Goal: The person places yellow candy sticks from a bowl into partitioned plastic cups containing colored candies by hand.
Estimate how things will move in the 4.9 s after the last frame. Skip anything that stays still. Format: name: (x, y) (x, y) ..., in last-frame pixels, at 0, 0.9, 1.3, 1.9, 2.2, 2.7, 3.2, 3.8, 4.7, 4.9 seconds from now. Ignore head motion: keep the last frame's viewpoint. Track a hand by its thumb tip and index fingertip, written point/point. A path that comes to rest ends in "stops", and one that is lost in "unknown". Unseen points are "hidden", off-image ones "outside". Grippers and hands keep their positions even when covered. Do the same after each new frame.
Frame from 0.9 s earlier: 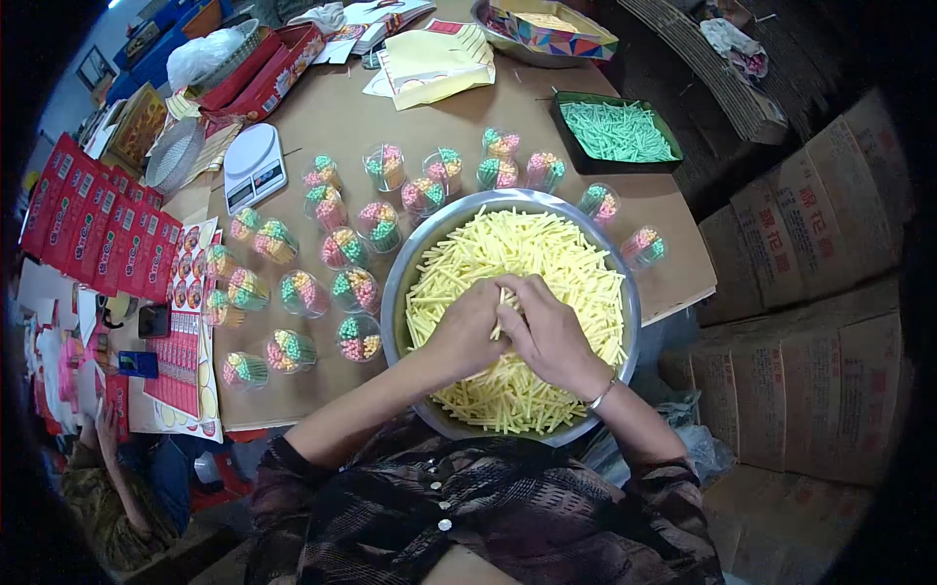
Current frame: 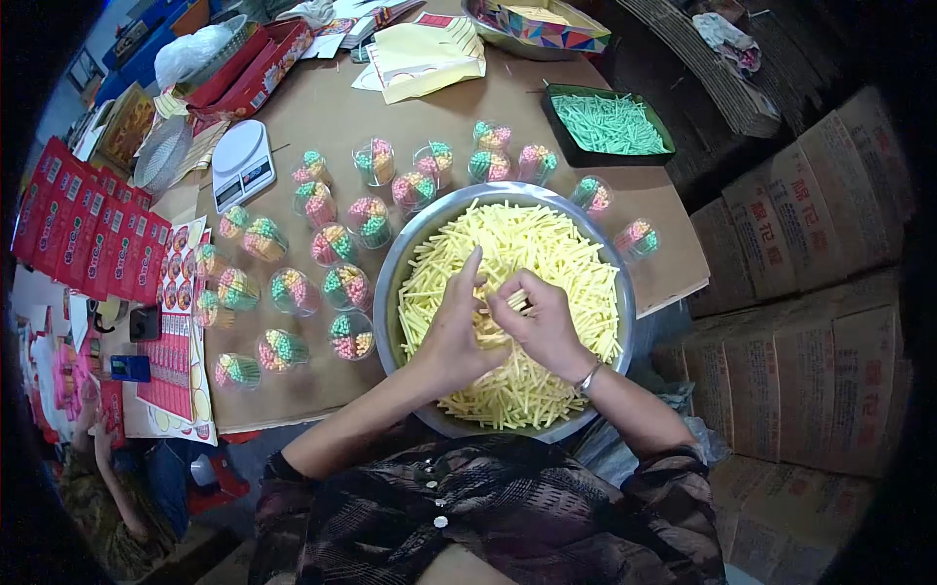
clear plastic cup of colored candies: (313, 202) (313, 202) (313, 202) (313, 202) (313, 202) (313, 202) (313, 202) (313, 202) (394, 252) (474, 300)
bunch of yellow candy sticks: (505, 304) (529, 301) (526, 293) (504, 271) hidden hidden hidden (535, 285) (541, 268) (510, 276)
left hand: (504, 341)/(477, 251) (522, 324)/(514, 260) (517, 301)/(507, 261) (508, 263)/(512, 258) (472, 263)/(475, 274) (496, 266)/(512, 279) (481, 265)/(497, 279) (432, 264)/(424, 247) (406, 272)/(369, 214) (488, 321)/(467, 257)
right hand: (494, 304)/(500, 301) (523, 287)/(519, 294) (531, 272)/(518, 273) (509, 294)/(498, 253) (514, 309)/(510, 255) (504, 300)/(502, 303) (492, 284)/(493, 288) (510, 279)/(524, 284) (508, 266)/(521, 270) (476, 272)/(490, 273)

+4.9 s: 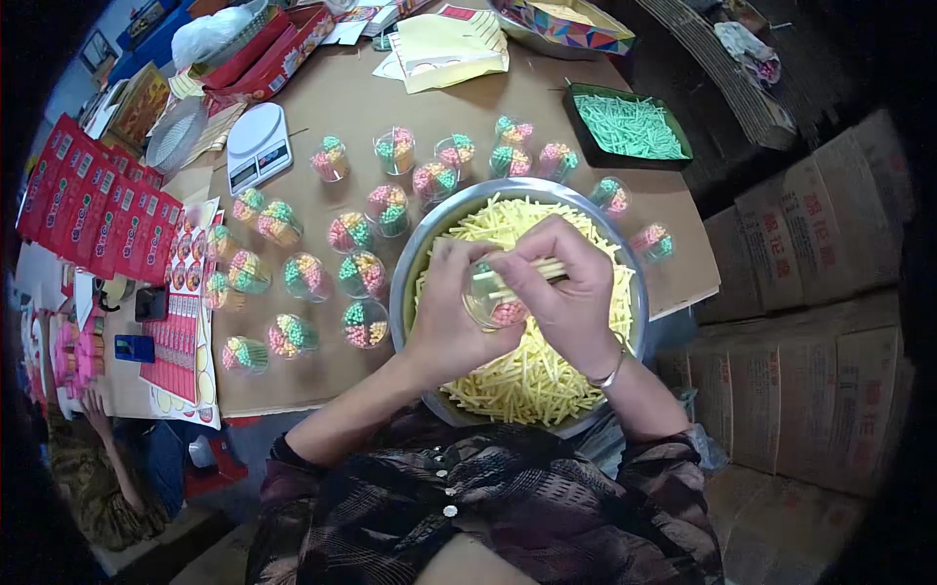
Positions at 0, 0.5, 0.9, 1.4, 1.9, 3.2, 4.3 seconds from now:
clear plastic cup of colored candies: (496, 294) (506, 297) (499, 285) (460, 260) stops
bunch of yellow candy sticks: (536, 272) (528, 277) (516, 274) hidden hidden hidden hidden
left hand: (508, 315)/(491, 251) (528, 309)/(507, 251) (511, 304)/(493, 252) (469, 285)/(449, 238) (528, 374)/(499, 335) (540, 359)/(539, 327) (545, 304)/(544, 291)
right hand: (503, 266)/(517, 268) (497, 276)/(515, 278) (515, 275)/(518, 253) (592, 318)/(596, 318) (570, 331)/(572, 327) (537, 359)/(545, 312) (566, 297)/(566, 307)

